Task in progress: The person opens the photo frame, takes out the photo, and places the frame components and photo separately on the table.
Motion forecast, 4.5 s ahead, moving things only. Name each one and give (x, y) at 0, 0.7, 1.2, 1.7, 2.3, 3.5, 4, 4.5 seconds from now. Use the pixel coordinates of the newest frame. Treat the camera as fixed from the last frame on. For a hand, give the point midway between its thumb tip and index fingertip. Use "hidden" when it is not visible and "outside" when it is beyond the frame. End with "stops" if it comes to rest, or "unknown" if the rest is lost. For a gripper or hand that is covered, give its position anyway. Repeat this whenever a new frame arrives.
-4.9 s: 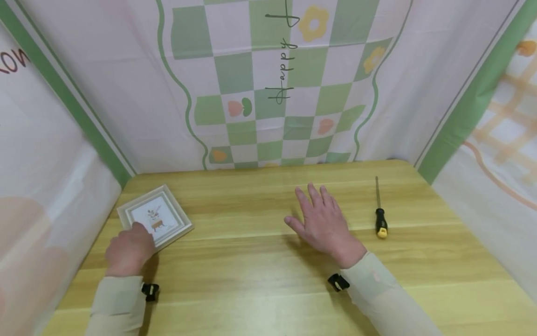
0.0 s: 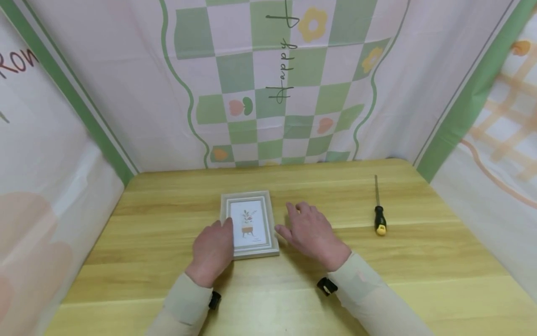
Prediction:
white photo frame: (248, 223) (258, 225) (263, 225) (264, 226) (264, 225) (267, 219) (263, 223) (259, 223)
left hand: (241, 228) (249, 230) (254, 232) (255, 231) (256, 231) (277, 215) (283, 212) (281, 209)
right hand: (294, 216) (300, 231) (301, 237) (302, 238) (301, 235) (292, 216) (287, 213) (279, 218)

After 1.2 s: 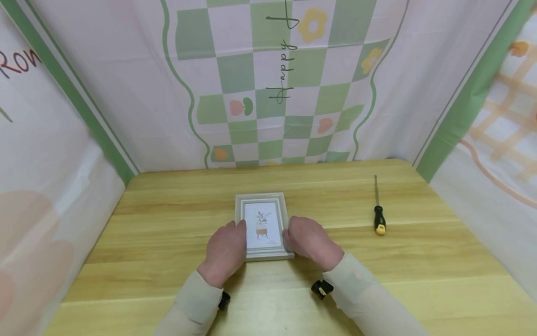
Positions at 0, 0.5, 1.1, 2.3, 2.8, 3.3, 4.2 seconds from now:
left hand: (255, 232) (255, 231) (256, 230) (277, 214) (283, 211) (281, 208) (266, 210)
right hand: (301, 236) (302, 238) (300, 235) (292, 215) (287, 213) (279, 218) (266, 237)

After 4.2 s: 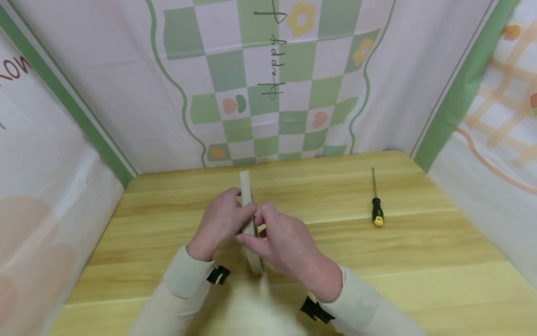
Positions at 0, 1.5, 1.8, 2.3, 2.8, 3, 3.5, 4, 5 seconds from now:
white photo frame: (250, 222) (261, 214) (265, 216) (270, 219) (272, 222) (273, 223) (274, 227) stops
left hand: (261, 207) (253, 201) (255, 201) (259, 209) (259, 210) (261, 216) (262, 227) (262, 233) (270, 236)
right hand: (260, 233) (300, 209) (299, 215) (305, 219) (309, 220) (310, 219) (311, 225) (312, 225) (348, 202)

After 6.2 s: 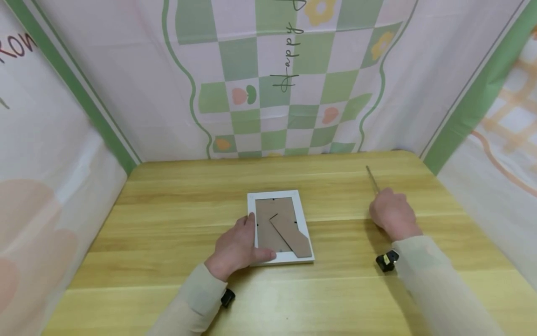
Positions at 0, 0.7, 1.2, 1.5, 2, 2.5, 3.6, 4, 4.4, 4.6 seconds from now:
black and yellow screwdriver: (380, 193) (333, 188) (320, 203) (320, 213) (318, 219) (315, 220) (313, 224) (313, 222) (316, 219) (317, 217)
right hand: (394, 204) (345, 189) (332, 208) (331, 216) (329, 222) (327, 222) (327, 230) (327, 228) (330, 224) (330, 221)

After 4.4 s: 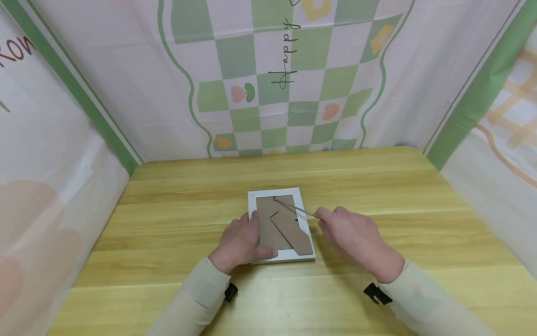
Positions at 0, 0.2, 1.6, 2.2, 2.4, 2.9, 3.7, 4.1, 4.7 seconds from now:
black and yellow screwdriver: (315, 217) (317, 215) (318, 217) (315, 217) (315, 218) (317, 219) (318, 214) (319, 211) (319, 205)
right hand: (330, 221) (330, 219) (331, 220) (327, 222) (329, 222) (330, 223) (330, 218) (330, 213) (330, 208)

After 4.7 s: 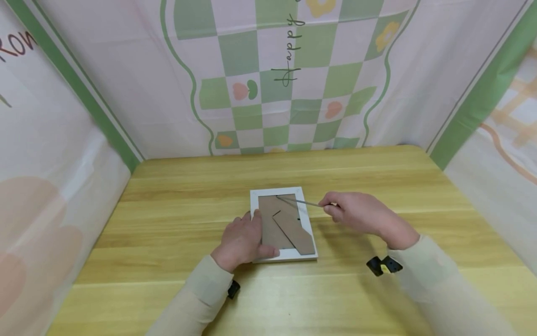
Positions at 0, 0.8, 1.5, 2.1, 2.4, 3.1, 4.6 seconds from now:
black and yellow screwdriver: (321, 204) (323, 213) (322, 215) (321, 207) (320, 204) (321, 200) (324, 208)

